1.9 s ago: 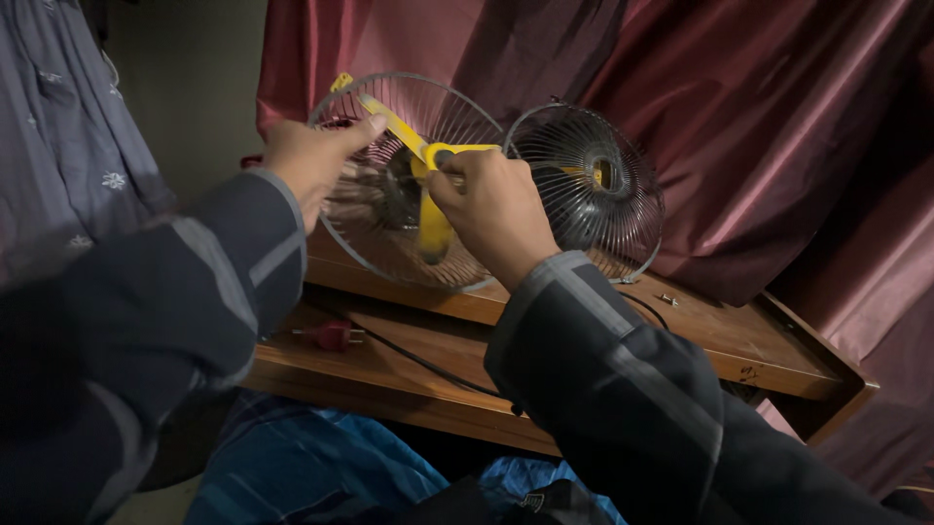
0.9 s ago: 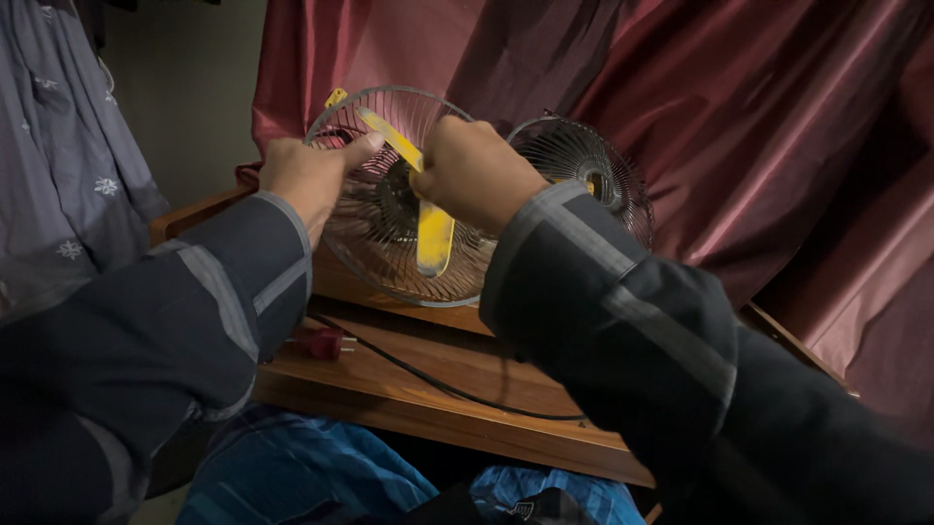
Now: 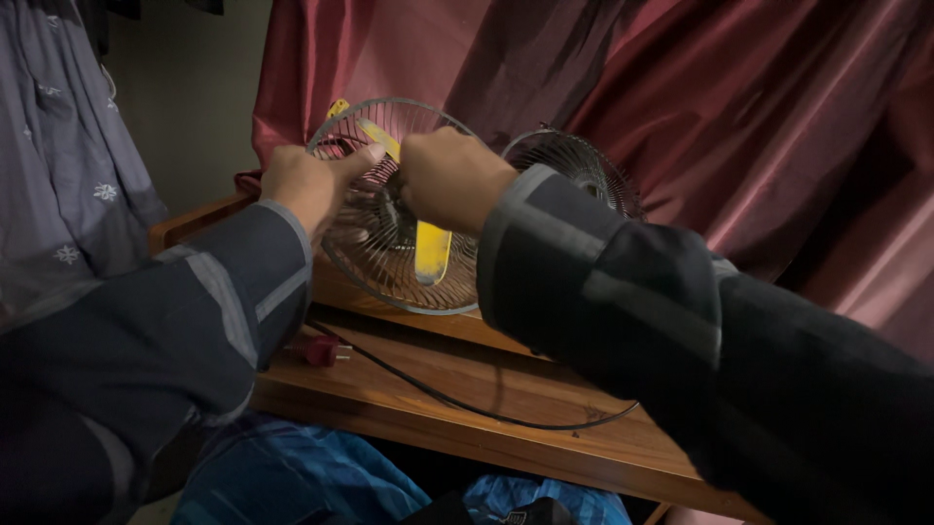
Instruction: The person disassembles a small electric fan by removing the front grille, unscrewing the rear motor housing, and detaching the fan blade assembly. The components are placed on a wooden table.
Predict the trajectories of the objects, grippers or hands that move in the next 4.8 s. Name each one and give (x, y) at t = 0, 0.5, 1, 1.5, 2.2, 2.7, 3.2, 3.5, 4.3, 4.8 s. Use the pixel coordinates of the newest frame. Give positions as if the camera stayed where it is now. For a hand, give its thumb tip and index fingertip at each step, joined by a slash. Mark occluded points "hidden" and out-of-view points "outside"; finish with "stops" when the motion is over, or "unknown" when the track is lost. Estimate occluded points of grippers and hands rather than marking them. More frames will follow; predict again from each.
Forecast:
left hand: (378, 149)/(344, 173) (378, 155)/(353, 177) (377, 158)/(360, 172) (369, 160)/(354, 178) (336, 161)/(361, 178) (325, 157)/(366, 167) (338, 166)/(358, 177) (350, 155)/(337, 100) (399, 200)/(401, 164) (397, 201)/(401, 177)
right hand: (412, 192)/(421, 193) (431, 205)/(427, 197) (419, 195)/(425, 199) (438, 211)/(417, 203) (422, 209)/(414, 198) (431, 192)/(420, 198) (417, 180)/(440, 186) (427, 185)/(416, 169) (435, 170)/(431, 160) (426, 174)/(440, 177)

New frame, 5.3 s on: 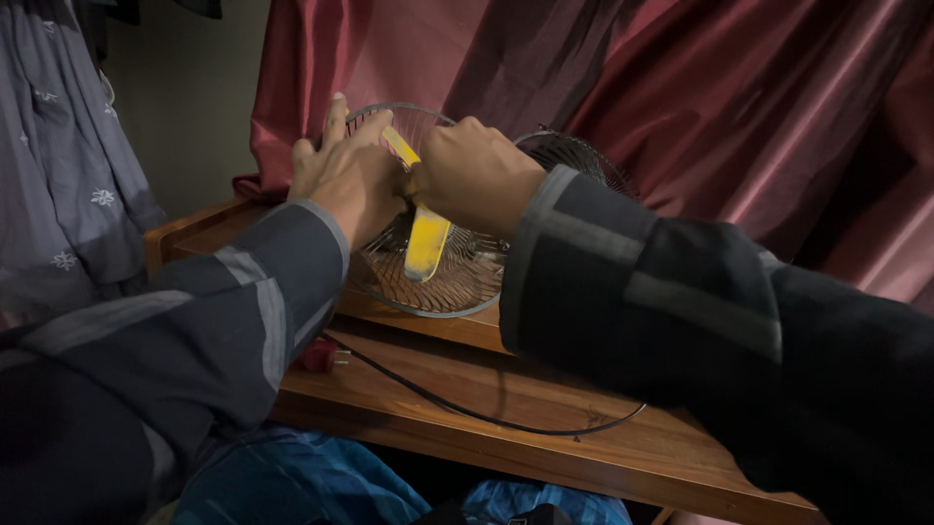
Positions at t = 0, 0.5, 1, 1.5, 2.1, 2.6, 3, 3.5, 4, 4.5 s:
left hand: (398, 199)/(397, 189) (399, 201)/(398, 201) (401, 209)/(403, 174) (365, 198)/(384, 185) (344, 155)/(332, 121) (349, 176)/(374, 177) (352, 180)/(375, 183) (352, 183)/(372, 190) (352, 185)/(371, 192) (346, 194)/(339, 162)
right hand: (415, 192)/(427, 195) (422, 182)/(400, 172) (427, 181)/(425, 187) (425, 187)/(441, 187) (425, 184)/(445, 191) (418, 187)/(404, 174) (430, 164)/(443, 180) (435, 169)/(448, 185) (432, 182)/(454, 191) (447, 189)/(441, 186)

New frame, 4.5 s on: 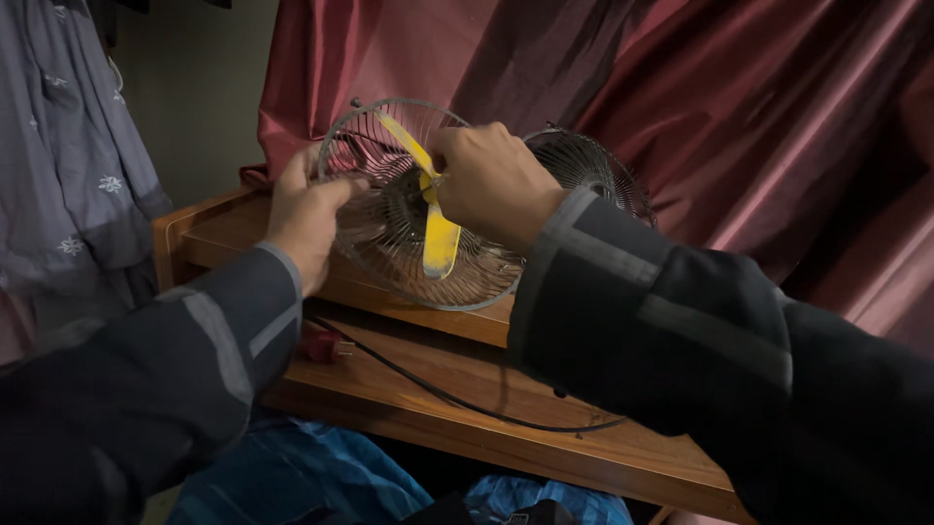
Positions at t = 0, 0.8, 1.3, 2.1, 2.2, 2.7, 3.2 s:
small screwdriver with clear handle: hidden hidden hidden (495, 209) (500, 216) (502, 240) (502, 240)
left hand: (355, 185)/(348, 153) (391, 192)/(392, 180) (404, 199)/(400, 190) (408, 189)/(395, 193) (405, 199)/(387, 202) (296, 176)/(307, 183) (365, 248)/(353, 238)
right hand: (457, 182)/(450, 180) (435, 179)/(456, 196) (445, 181)/(454, 184) (485, 206)/(490, 208) (495, 214)/(494, 217) (509, 256)/(507, 251) (509, 254)/(508, 250)

